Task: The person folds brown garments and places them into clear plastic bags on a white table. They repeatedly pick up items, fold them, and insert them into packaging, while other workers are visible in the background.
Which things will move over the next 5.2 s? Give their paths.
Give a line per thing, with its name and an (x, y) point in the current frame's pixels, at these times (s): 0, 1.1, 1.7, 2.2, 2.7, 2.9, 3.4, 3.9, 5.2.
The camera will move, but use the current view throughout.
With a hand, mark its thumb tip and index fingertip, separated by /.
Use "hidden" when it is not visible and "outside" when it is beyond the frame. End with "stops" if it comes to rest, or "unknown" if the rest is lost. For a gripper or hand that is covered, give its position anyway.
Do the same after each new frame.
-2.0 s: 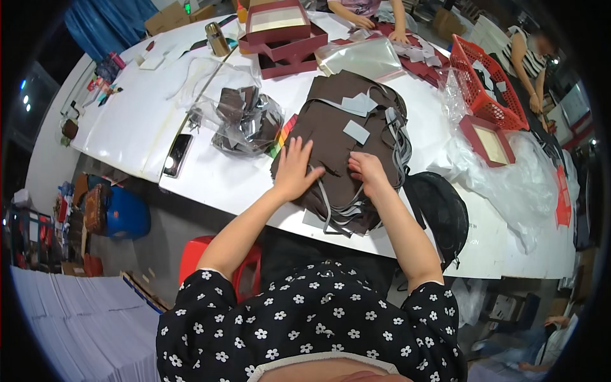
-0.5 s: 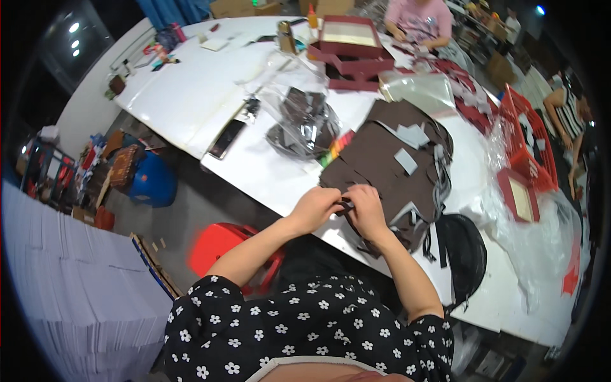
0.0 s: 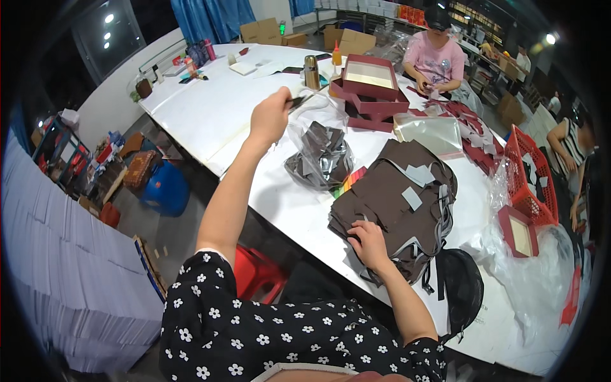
small bundle of brown fabric pieces: hidden hidden (361, 216) (362, 216) (397, 230) (429, 226) (388, 216) (295, 103) hidden
left hand: (290, 104)/(287, 99) (352, 227)/(353, 207) (347, 226)/(354, 213) (373, 207)/(384, 195) (372, 205)/(383, 193) (373, 204)/(382, 184) (386, 203)/(394, 212) (298, 113)/(293, 105) (367, 192)/(370, 177)
right hand: (351, 240)/(353, 233) (377, 237)/(376, 234) (357, 213)/(367, 224) (352, 221)/(365, 222) (391, 230)/(400, 226) (431, 223)/(432, 220) (399, 207)/(395, 204) (378, 216)/(377, 207) (407, 224)/(404, 222)

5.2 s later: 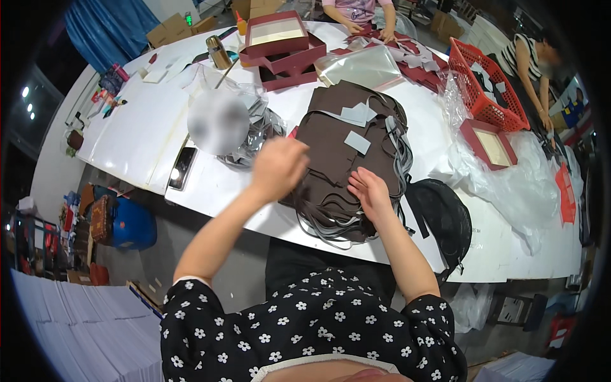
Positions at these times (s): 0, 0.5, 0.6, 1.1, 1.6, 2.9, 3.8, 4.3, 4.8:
bundle of brown and grey fabric pieces: hidden (338, 172) (335, 169) (336, 169) (344, 193) (340, 147) (402, 158) (351, 156) (359, 152)
left hand: (298, 157)/(296, 141) (324, 181)/(322, 150) (321, 181)/(322, 152) (339, 154)/(345, 138) (341, 152)/(346, 137) (334, 168)/(329, 142) (348, 155)/(335, 119) (358, 155)/(355, 138) (327, 136)/(342, 137)
right hand: (360, 171)/(357, 169) (340, 151)/(336, 164) (338, 144)/(335, 161) (332, 171)/(340, 167) (341, 190)/(349, 189) (338, 157)/(350, 144) (396, 161)/(391, 151) (347, 175)/(343, 166) (362, 148)/(360, 139)

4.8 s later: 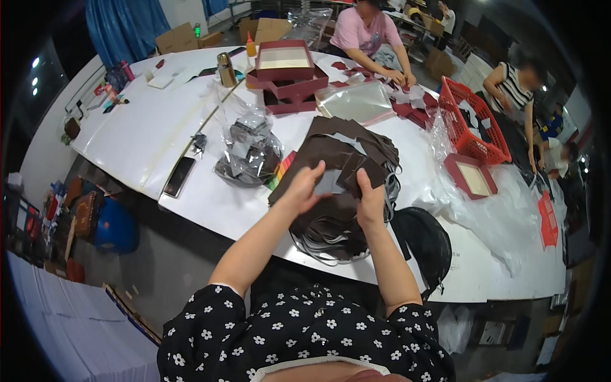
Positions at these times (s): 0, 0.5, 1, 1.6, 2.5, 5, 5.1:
clear plastic bag of fabric pieces: (248, 149) (248, 149) (248, 149) (247, 154) (241, 123) (254, 143) (254, 143)
bundle of brown and grey fabric pieces: (351, 177) (270, 160) (234, 119) hidden hidden hidden hidden
left hand: (324, 160)/(337, 163) (276, 158)/(280, 147) (232, 132)/(224, 123) (250, 132)/(257, 112) (184, 74)/(181, 69) unknown
right hand: (355, 173)/(353, 165) (325, 164)/(309, 154) (300, 189)/(292, 187) (250, 154)/(250, 124) (270, 54)/(268, 52) unknown

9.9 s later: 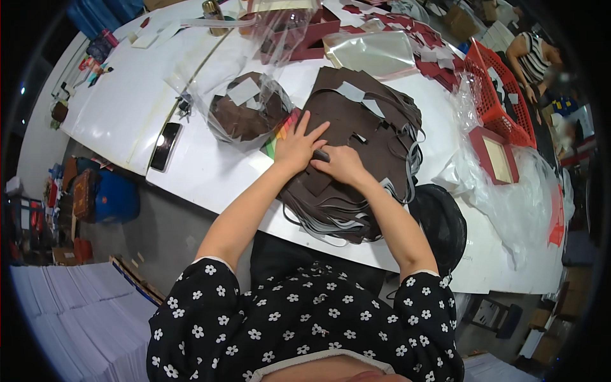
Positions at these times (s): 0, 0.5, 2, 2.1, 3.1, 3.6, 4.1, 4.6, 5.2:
small bundle of brown fabric pieces: (322, 156) (328, 174) (236, 19) (236, 19) hidden hidden hidden hidden hidden
small bundle of grey-backed fabric pieces: hidden hidden hidden hidden hidden (299, 155) (292, 160) (280, 159) (280, 169)
left hand: (321, 143)/(327, 123) (315, 140)/(314, 116) (239, 30)/(241, 13) (244, 31)/(245, 14) (303, 185)/(298, 172) (300, 173)/(284, 162) (297, 172)/(289, 162) (285, 164)/(274, 161) (284, 177)/(273, 171)
right hand: (313, 165)/(323, 154) (316, 177)/(329, 173) (325, 70)/(313, 62) (322, 71)/(311, 63) (334, 154)/(329, 154) (317, 152)/(313, 140) (308, 156)/(292, 147) (301, 148)/(294, 139) (302, 150)/(296, 141)

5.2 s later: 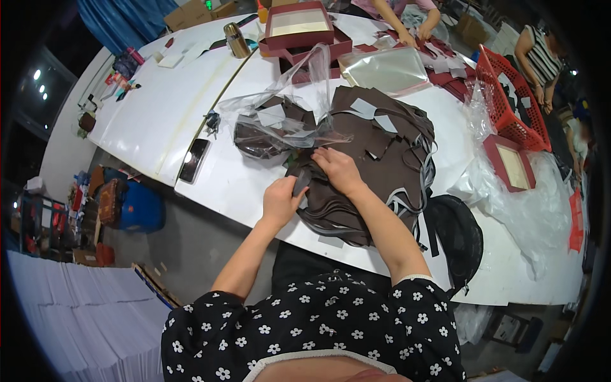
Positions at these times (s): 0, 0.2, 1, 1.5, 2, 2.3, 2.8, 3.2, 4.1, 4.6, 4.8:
clear plastic bag of fabric pieces: (274, 122) (274, 122) (274, 122) (274, 122) (248, 125) (277, 114) (281, 120) (274, 120) stops
small bundle of grey-backed fabric pieces: (302, 181) (291, 176) (307, 194) (231, 206) (298, 146) (325, 78) hidden hidden hidden hidden hidden
left hand: (305, 189)/(296, 182) (290, 181)/(284, 173) (310, 187)/(297, 180) (234, 202)/(225, 207) (302, 143)/(280, 126) (326, 90)/(311, 80) (302, 96)/(305, 84) (334, 196)/(331, 181) (323, 167)/(318, 151) (319, 149)/(319, 144) (317, 152)/(318, 144)
right hand: (323, 164)/(318, 155) (319, 166)/(315, 157) (312, 174)/(304, 164) (315, 162)/(306, 150) (325, 135)/(329, 120) (341, 102)/(343, 88) (327, 112)/(329, 91) (358, 155)/(358, 151) (331, 147)/(329, 134) (325, 147)/(323, 137) (326, 145)/(319, 133)

